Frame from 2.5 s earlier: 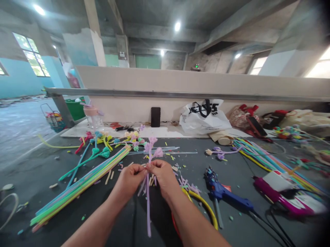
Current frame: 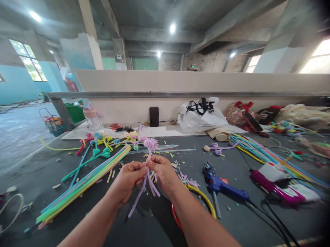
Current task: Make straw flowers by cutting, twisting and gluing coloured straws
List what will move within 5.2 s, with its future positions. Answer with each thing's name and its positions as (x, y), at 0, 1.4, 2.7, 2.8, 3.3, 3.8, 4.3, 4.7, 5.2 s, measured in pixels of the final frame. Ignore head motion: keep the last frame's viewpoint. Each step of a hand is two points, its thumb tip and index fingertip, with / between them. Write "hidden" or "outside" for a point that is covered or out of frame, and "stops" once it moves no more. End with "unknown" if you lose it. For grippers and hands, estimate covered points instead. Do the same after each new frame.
left hand: (151, 167)/(147, 174) (152, 168)/(147, 177) (151, 171)/(151, 177) (154, 173)/(153, 178) (149, 169)/(145, 177) (155, 174)/(153, 179) (150, 167)/(146, 174) (152, 170)/(150, 176) (148, 166)/(146, 172)
right hand: (147, 162)/(150, 166) (148, 161)/(149, 163) (150, 162)/(149, 164) (153, 162)/(152, 165) (145, 162)/(148, 165) (154, 163)/(154, 167) (144, 163)/(148, 166) (150, 162)/(150, 165) (146, 159)/(146, 162)

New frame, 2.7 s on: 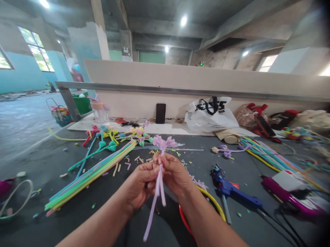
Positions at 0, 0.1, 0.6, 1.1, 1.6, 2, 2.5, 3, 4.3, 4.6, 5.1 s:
purple straw flower bunch: (161, 168) (164, 169) (155, 164) (164, 164) (156, 161) (160, 165) (156, 161) (160, 164) (160, 162) (156, 156) (160, 162)
left hand: (162, 170)/(160, 175) (165, 172)/(163, 177) (157, 167)/(153, 175) (165, 173)/(163, 178) (158, 165)/(154, 172) (161, 168)/(159, 174) (156, 163)/(153, 170) (161, 166)/(156, 175) (161, 166)/(157, 173) (156, 163)/(153, 170) (163, 169)/(159, 173)
right hand: (161, 160)/(160, 162) (165, 160)/(163, 163) (154, 159)/(156, 163) (166, 161)/(164, 165) (153, 160)/(156, 164) (161, 160)/(160, 163) (155, 156)/(155, 160) (160, 159)/(160, 162) (160, 161)/(155, 156) (153, 159)/(155, 162) (160, 161)/(159, 162)

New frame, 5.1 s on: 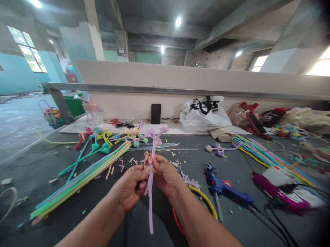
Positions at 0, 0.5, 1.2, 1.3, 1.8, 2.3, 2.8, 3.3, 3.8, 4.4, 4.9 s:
purple straw flower bunch: (152, 163) (150, 158) (150, 161) (148, 159) (152, 162) (149, 159) (153, 161) (149, 156) (153, 162) (151, 157) (154, 162)
left hand: (155, 170)/(152, 174) (147, 165)/(145, 173) (151, 164)/(147, 175) (149, 164)/(145, 173) (153, 167)/(148, 176) (151, 165)/(147, 172) (154, 168)/(148, 177) (150, 165)/(147, 172) (155, 168)/(150, 177) (150, 166)/(147, 174) (155, 172)/(151, 177)
right hand: (152, 161)/(151, 162) (145, 161)/(149, 165) (149, 159)/(149, 161) (146, 159)/(148, 163) (151, 160)/(152, 161) (151, 157)/(149, 156) (153, 158)/(153, 162) (150, 157)/(148, 156) (153, 158)/(152, 160) (147, 159)/(150, 164) (153, 159)/(152, 163)

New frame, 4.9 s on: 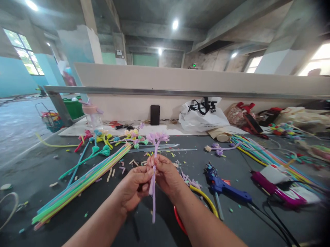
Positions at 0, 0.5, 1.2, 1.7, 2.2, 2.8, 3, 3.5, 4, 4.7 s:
purple straw flower bunch: (155, 163) (147, 155) (163, 152) (169, 147) (171, 149) (172, 146) (170, 147) (164, 155) (161, 153) (157, 153)
left hand: (157, 173)/(152, 178) (145, 163)/(145, 169) (165, 154)/(159, 163) (171, 151)/(166, 158) (171, 153)/(165, 160) (162, 156)/(164, 160) (163, 156)/(161, 163) (165, 164)/(160, 169) (161, 160)/(156, 168) (160, 158)/(156, 166)
right hand: (154, 161)/(153, 164) (146, 162)/(147, 162) (162, 152)/(162, 154) (168, 148)/(167, 149) (168, 149)/(170, 151) (165, 150)/(167, 155) (164, 152)/(167, 156) (163, 155)/(163, 159) (158, 155)/(161, 158) (159, 153)/(157, 154)

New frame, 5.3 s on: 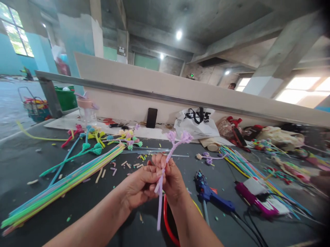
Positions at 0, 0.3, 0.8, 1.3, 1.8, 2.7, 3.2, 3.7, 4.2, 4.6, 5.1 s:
purple straw flower bunch: (165, 166) (155, 155) (156, 157) (152, 157) (154, 158) (152, 157) (153, 158) (155, 158) (160, 158) (160, 156) (161, 155)
left hand: (164, 175)/(161, 178) (157, 163)/(151, 170) (157, 164)/(151, 172) (152, 161)/(148, 168) (155, 165)/(150, 170) (152, 161)/(147, 168) (150, 161)/(145, 168) (152, 165)/(149, 168) (156, 158)/(157, 159) (154, 162)/(156, 160) (157, 160)/(154, 160)
right hand: (166, 167)/(164, 169) (156, 158)/(154, 156) (154, 159)/(155, 161) (151, 158)/(151, 158) (152, 160)/(154, 162) (149, 160)/(150, 160) (149, 161)/(150, 162) (152, 161)/(153, 158) (161, 158)/(160, 158) (159, 156)/(158, 156) (157, 157)/(156, 158)

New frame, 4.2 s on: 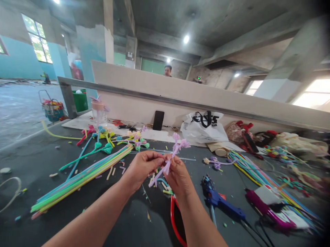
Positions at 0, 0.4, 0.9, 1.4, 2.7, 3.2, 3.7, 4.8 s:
purple straw flower bunch: (169, 160) (169, 158) (170, 157) (172, 155) (169, 156) (169, 155) (170, 155) (176, 156)
left hand: (165, 160)/(166, 161) (163, 163)/(165, 162) (166, 162)/(162, 161) (161, 162)/(162, 163) (160, 162)/(161, 164) (166, 164)/(163, 167) (166, 162)/(165, 164) (164, 169)/(167, 168)
right hand: (170, 160)/(169, 160) (168, 158)/(167, 158) (165, 159)/(165, 159) (165, 158)/(164, 159) (163, 158)/(164, 163) (162, 159)/(163, 162) (163, 160)/(166, 165) (169, 167)/(170, 169)

